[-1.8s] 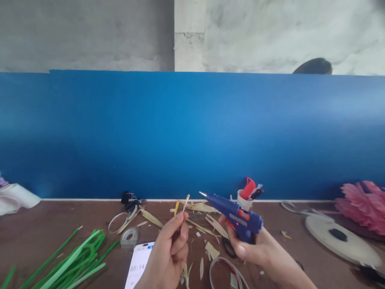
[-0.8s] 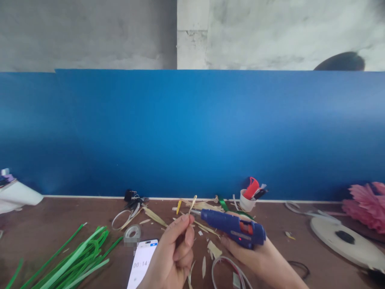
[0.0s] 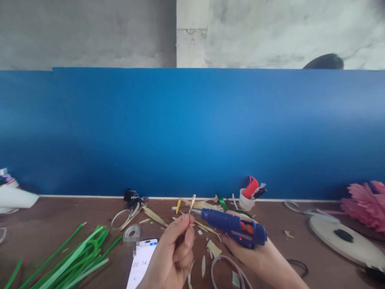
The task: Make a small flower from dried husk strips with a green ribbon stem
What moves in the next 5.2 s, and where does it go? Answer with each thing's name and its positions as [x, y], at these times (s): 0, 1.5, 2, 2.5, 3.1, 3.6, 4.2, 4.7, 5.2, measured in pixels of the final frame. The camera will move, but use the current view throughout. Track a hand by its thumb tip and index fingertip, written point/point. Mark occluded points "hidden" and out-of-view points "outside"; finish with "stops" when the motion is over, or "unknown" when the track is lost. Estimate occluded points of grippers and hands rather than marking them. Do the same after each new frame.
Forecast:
blue hot glue gun: [236, 227] [237, 216] [238, 216] [236, 218] [230, 223] [231, 224] [243, 213] [230, 219] [228, 222]
thin husk flower stem: [192, 205] [186, 200] [187, 202] [188, 204] [191, 204] [190, 205] [190, 204] [225, 237] [224, 234]
left hand: [189, 214]/[191, 224] [181, 210]/[185, 218] [183, 211]/[188, 218] [181, 214]/[189, 219] [185, 214]/[191, 221] [184, 215]/[191, 222] [188, 210]/[191, 219] [222, 250]/[222, 261] [220, 245]/[223, 256]
right hand: [218, 232]/[217, 229] [249, 219]/[226, 221] [251, 216]/[225, 220] [220, 226]/[229, 237] [216, 230]/[217, 231] [220, 240]/[221, 238] [228, 224]/[234, 227] [220, 229]/[211, 225] [253, 219]/[252, 223]

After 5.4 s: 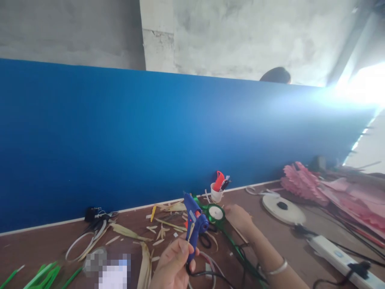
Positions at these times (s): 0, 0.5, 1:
blue hot glue gun: [194, 218] [191, 218] [185, 218]
thin husk flower stem: [191, 233] [188, 229] [179, 223]
long wooden stick: [238, 232] [232, 219] [238, 205]
left hand: [188, 246]/[191, 255] [185, 242]/[188, 249] [180, 236]/[180, 240]
right hand: [222, 213]/[222, 209] [222, 210]/[222, 204] [227, 189]/[220, 189]

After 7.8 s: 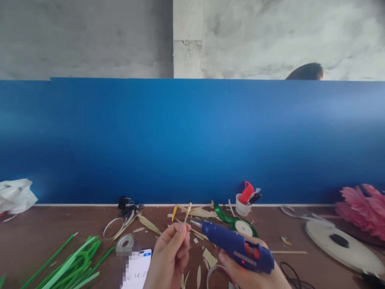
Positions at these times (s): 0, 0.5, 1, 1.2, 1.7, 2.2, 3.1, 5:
blue hot glue gun: [238, 246] [235, 248] [237, 249] [238, 249] [238, 250] [239, 249] [239, 249] [227, 227]
right hand: [219, 249]/[223, 244] [214, 248]/[215, 251] [218, 248]/[221, 254] [220, 249]/[225, 258] [218, 250]/[222, 257] [219, 250]/[224, 257] [220, 250]/[221, 255] [225, 234]/[218, 230]

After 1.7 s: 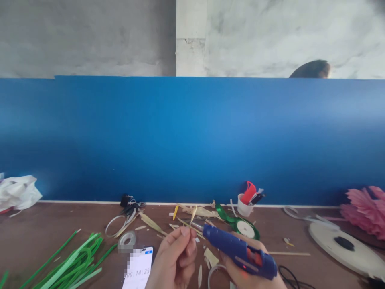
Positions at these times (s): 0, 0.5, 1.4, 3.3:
blue hot glue gun: [241, 250] [241, 250] [242, 250] [230, 227]
right hand: [221, 250]/[224, 257] [221, 250]/[226, 258] [222, 250]/[223, 256] [228, 235]/[220, 230]

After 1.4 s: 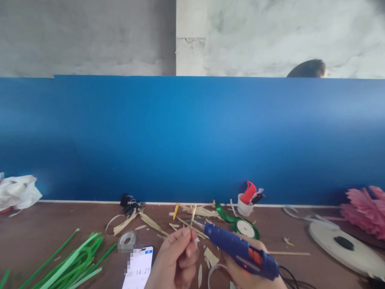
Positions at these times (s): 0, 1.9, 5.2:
blue hot glue gun: [242, 250] [230, 227] [215, 218]
right hand: [222, 250]/[223, 255] [228, 235]/[220, 230] [228, 236]/[233, 209]

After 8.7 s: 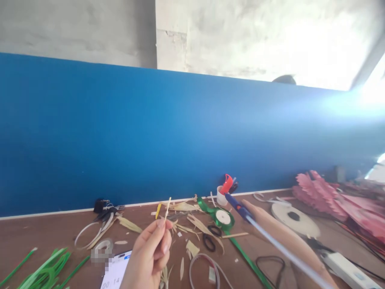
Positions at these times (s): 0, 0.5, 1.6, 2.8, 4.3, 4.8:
blue hot glue gun: [241, 209] [246, 244] [248, 247] stops
thin husk flower stem: [168, 209] [167, 209] [166, 207] [176, 222] [189, 219] [186, 217]
long translucent glue stick: [289, 254] [247, 283] [246, 271] stops
left hand: [166, 220]/[172, 226] [166, 220]/[171, 228] [167, 215]/[170, 225] [171, 225]/[170, 242] [183, 224]/[186, 233] [183, 222]/[186, 230]
right hand: [243, 221]/[238, 217] [262, 257]/[247, 243] [190, 276]/[182, 270] [190, 235]/[186, 226] [194, 226]/[191, 231] [195, 223]/[196, 230]

